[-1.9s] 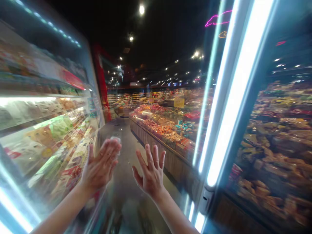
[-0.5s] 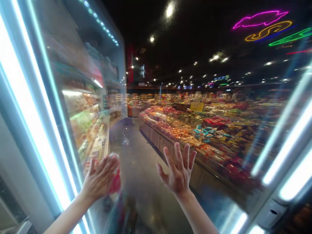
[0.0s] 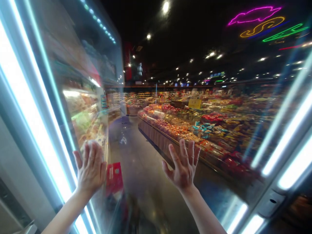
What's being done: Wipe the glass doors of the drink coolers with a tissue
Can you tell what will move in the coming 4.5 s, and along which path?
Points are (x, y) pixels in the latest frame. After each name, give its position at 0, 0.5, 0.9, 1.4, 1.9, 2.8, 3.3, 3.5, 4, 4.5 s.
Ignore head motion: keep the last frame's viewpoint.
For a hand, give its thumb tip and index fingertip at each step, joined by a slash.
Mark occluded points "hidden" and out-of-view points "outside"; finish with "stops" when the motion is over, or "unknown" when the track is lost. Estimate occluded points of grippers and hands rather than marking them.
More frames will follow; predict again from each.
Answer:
white tissue: (93, 145) (143, 153) (172, 153) (171, 116) (179, 134) (93, 126) (116, 143) (97, 123) (161, 126) (201, 106)
left hand: (106, 163)/(102, 151) (137, 166)/(146, 155) (166, 167)/(179, 155) (177, 145)/(188, 127) (175, 152)/(191, 138) (111, 147)/(106, 132) (112, 156)/(116, 143) (110, 146)/(107, 130) (155, 141)/(166, 124) (201, 132)/(219, 114)
right hand: (164, 158)/(170, 145) (167, 161)/(172, 148) (199, 153)/(215, 139) (199, 156)/(216, 141) (201, 155)/(219, 141) (159, 147)/(171, 130) (159, 147)/(171, 132) unknown

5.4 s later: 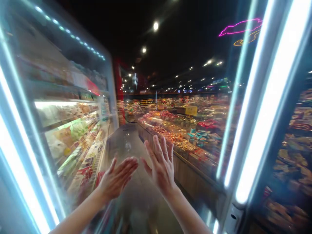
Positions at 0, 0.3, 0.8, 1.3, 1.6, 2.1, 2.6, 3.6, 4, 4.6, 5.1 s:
white tissue: (133, 161) (95, 166) (50, 166) (51, 167) (55, 159) (100, 164) (154, 151) (105, 163) (88, 143) (89, 128) (136, 130)
left hand: (125, 170)/(132, 160) (96, 175)/(93, 165) (65, 179)/(53, 170) (62, 182)/(50, 173) (67, 175)/(55, 166) (103, 176)/(101, 165) (157, 168)/(163, 155) (98, 176)/(92, 162) (72, 168)/(62, 156) (83, 154)/(77, 138) (114, 160)/(115, 145)
right hand: (145, 156)/(148, 142) (120, 167)/(117, 154) (98, 168)/(93, 158) (98, 168)/(96, 157) (98, 170)/(95, 159) (135, 166)/(138, 155) (167, 179)/(175, 168) (119, 178)/(106, 165) (92, 163)/(88, 142) (96, 156)/(90, 131) (138, 160)/(134, 136)

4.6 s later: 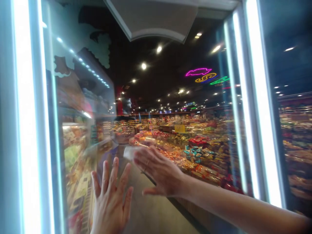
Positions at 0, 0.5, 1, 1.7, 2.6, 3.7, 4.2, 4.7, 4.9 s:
white tissue: (131, 153) (176, 151) (229, 159) (187, 163) outside outside outside outside outside
left hand: (127, 186)/(129, 166) (165, 189)/(174, 169) (206, 203)/(215, 183) outside/(160, 232) outside outside outside outside outside
right hand: (143, 187)/(136, 156) (186, 185)/(181, 157) (229, 190)/(234, 167) (191, 201)/(189, 176) outside outside outside outside outside

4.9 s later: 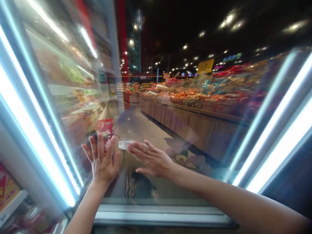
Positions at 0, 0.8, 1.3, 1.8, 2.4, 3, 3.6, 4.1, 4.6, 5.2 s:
white tissue: (125, 145) (118, 146) (183, 109) (214, 130) (223, 150) (131, 166) (103, 176) (131, 186) (204, 161) (233, 155)
left hand: (116, 152)/(114, 138) (114, 150)/(111, 136) (134, 154)/(134, 140) (157, 155)/(166, 142) (145, 164)/(152, 153) (119, 173)/(114, 162) (101, 179)/(88, 174) (119, 183)/(113, 174) (148, 185)/(149, 175) (158, 182)/(162, 173)
right hand: (136, 165)/(129, 143) (134, 165)/(122, 145) (173, 147)/(179, 125) (200, 153)/(220, 136) (193, 166)/(213, 157) (140, 180)/(134, 165) (116, 189)/(106, 175) (146, 197)/(136, 189) (189, 177)/(201, 169) (211, 168)/(235, 158)

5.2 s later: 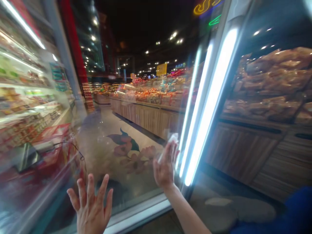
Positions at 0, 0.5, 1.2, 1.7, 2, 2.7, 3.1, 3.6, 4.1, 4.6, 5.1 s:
white tissue: (173, 140) (180, 131) (184, 137) (77, 141) (17, 109) outside outside outside (63, 163) (106, 167) (128, 162)
left hand: (110, 189)/(108, 178) (107, 192)/(103, 181) (102, 196)/(96, 185) (70, 194)/(50, 185) (49, 197)/(18, 192) (36, 201)/outside (28, 211)/outside (52, 196)/(22, 190) (77, 189)/(58, 178) (94, 192)/(84, 184) (106, 198)/(105, 188)
right hand: (159, 157)/(173, 143) (167, 150)/(180, 135) (164, 152)/(179, 139) (84, 180)/(79, 156) (48, 172)/(22, 144) outside outside outside (90, 173)/(62, 162) (118, 183)/(104, 176) (132, 187)/(124, 176)

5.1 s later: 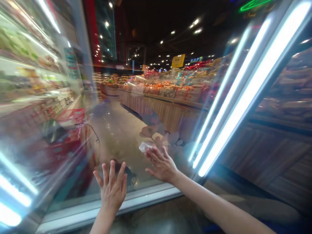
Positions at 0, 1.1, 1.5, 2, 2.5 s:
white tissue: (145, 148) (136, 170) (177, 171) (167, 173) (128, 173)
left hand: (124, 176)/(127, 166) (117, 178)/(117, 168) (115, 179)/(113, 169) (123, 180)/(123, 170) (109, 178)/(107, 168)
right hand: (148, 171)/(142, 160) (137, 186)/(139, 173) (162, 184)/(174, 177) (154, 183)/(166, 173) (131, 189)/(130, 175)

